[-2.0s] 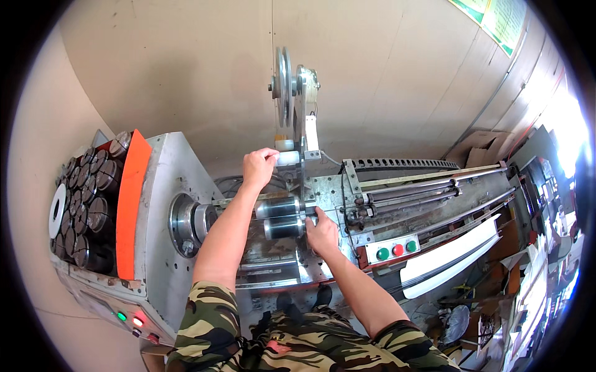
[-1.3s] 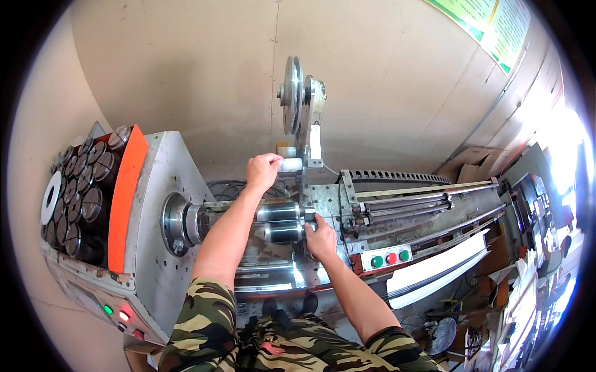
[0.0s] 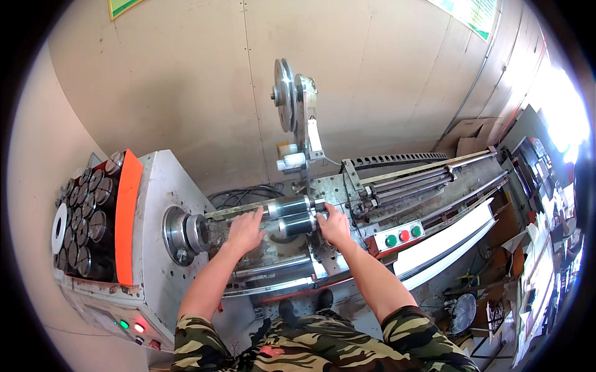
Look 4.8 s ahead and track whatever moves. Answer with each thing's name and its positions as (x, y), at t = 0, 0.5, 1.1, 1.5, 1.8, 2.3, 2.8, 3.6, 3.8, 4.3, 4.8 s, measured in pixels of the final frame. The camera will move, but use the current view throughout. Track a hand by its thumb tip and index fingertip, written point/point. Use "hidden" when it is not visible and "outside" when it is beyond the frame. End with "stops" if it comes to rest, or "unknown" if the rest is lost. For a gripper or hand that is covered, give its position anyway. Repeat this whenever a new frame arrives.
left hand: (263, 233)/(259, 208) (263, 226)/(265, 210) (261, 229)/(266, 213) (262, 230)/(268, 214) (264, 231)/(270, 216) (266, 234)/(273, 217) (273, 233)/(278, 218) (269, 234)/(275, 220) (269, 233)/(270, 222) (268, 226)/(266, 224) (275, 224)/(274, 219)
right hand: (318, 215)/(327, 205) (317, 216)/(326, 206) (317, 218)/(327, 208) (318, 220)/(328, 209) (320, 221)/(329, 211) (323, 222)/(333, 213) (329, 223)/(337, 214) (323, 223)/(332, 214) (317, 225)/(326, 215) (315, 226)/(322, 216) (319, 223)/(326, 214)

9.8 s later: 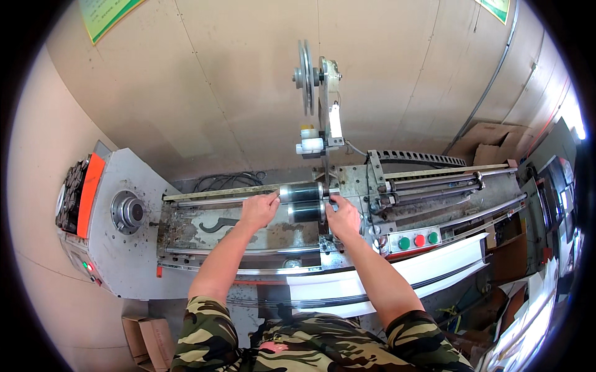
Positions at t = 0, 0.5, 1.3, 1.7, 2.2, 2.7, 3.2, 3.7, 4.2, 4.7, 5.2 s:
left hand: (277, 201)/(277, 195) (279, 201)/(279, 194) (283, 200)/(283, 194) (284, 201)/(284, 193) (287, 201)/(286, 193) (291, 201)/(290, 193) (296, 200)/(295, 193) (302, 199)/(301, 192) (309, 198)/(307, 191) (319, 197)/(316, 190) (327, 196)/(323, 189)
right hand: (327, 205)/(333, 198) (329, 205)/(333, 197) (334, 205)/(335, 198) (335, 207)/(334, 200) (340, 211)/(336, 202) (343, 209)/(340, 200) (348, 207)/(345, 201) (354, 205)/(351, 198) (361, 204)/(358, 197) (369, 202)/(365, 195) (376, 201)/(372, 194)

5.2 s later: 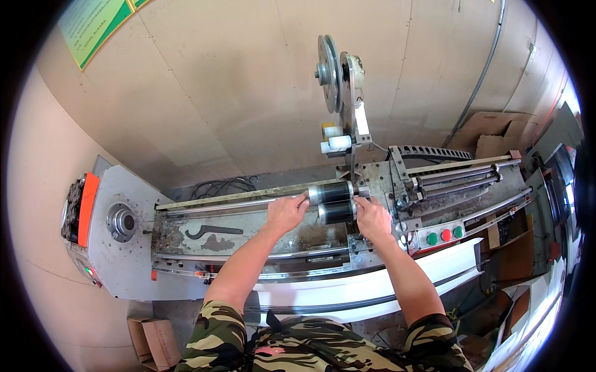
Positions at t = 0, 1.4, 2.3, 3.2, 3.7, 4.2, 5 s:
left hand: (307, 203)/(306, 195) (333, 200)/(331, 192) (356, 198)/(352, 196) (343, 209)/(342, 191) (220, 289)/(221, 286) (275, 309)/(273, 306) (327, 283)/(320, 277)
right hand: (360, 206)/(356, 199) (384, 201)/(380, 195) (398, 202)/(401, 193) (358, 207)/(357, 203) (430, 275)/(429, 273) (416, 291)/(422, 285) (474, 308)/(479, 302)

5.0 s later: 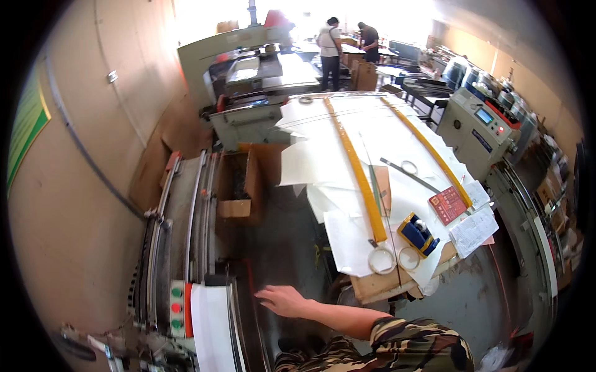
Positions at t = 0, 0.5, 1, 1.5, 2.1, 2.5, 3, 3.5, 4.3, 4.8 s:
bunch of thin dark rods: (343, 112) (343, 112) (343, 112) (341, 107) (217, 38) (172, 263) (236, 352) (229, 362) outside hidden
left hand: outside (223, 291)/(223, 289) (229, 221)/(229, 224) (235, 203)/(236, 207) (182, 196)/(161, 184) (151, 297)/(133, 302) outside outside outside (157, 363)/(159, 355)
right hand: (264, 303)/(259, 294) (325, 163)/(328, 156) (358, 129)/(361, 121) (357, 107)/(358, 107) outside/(246, 2) (182, 149)/(178, 155) (219, 290)/(223, 293) (202, 275)/(204, 277) outside outside

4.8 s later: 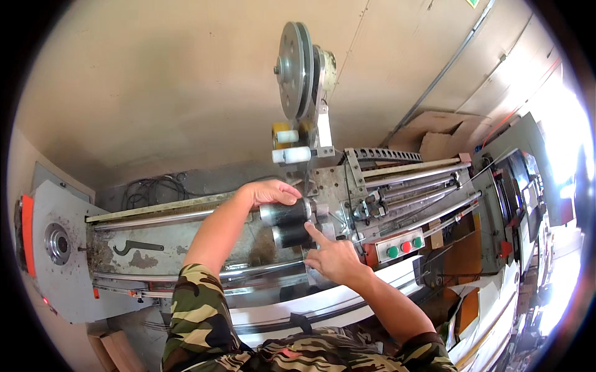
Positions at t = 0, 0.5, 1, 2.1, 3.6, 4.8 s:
left hand: (297, 200)/(301, 196) (294, 199)/(299, 205) (308, 205)/(300, 201) (294, 214)/(292, 208) (297, 223)/(298, 213) (302, 219)/(303, 213)
right hand: (308, 263)/(314, 261) (309, 251)/(316, 248) (334, 224)/(335, 219) (335, 207)/(336, 203) (389, 234)/(396, 220) (330, 337)/(332, 330)

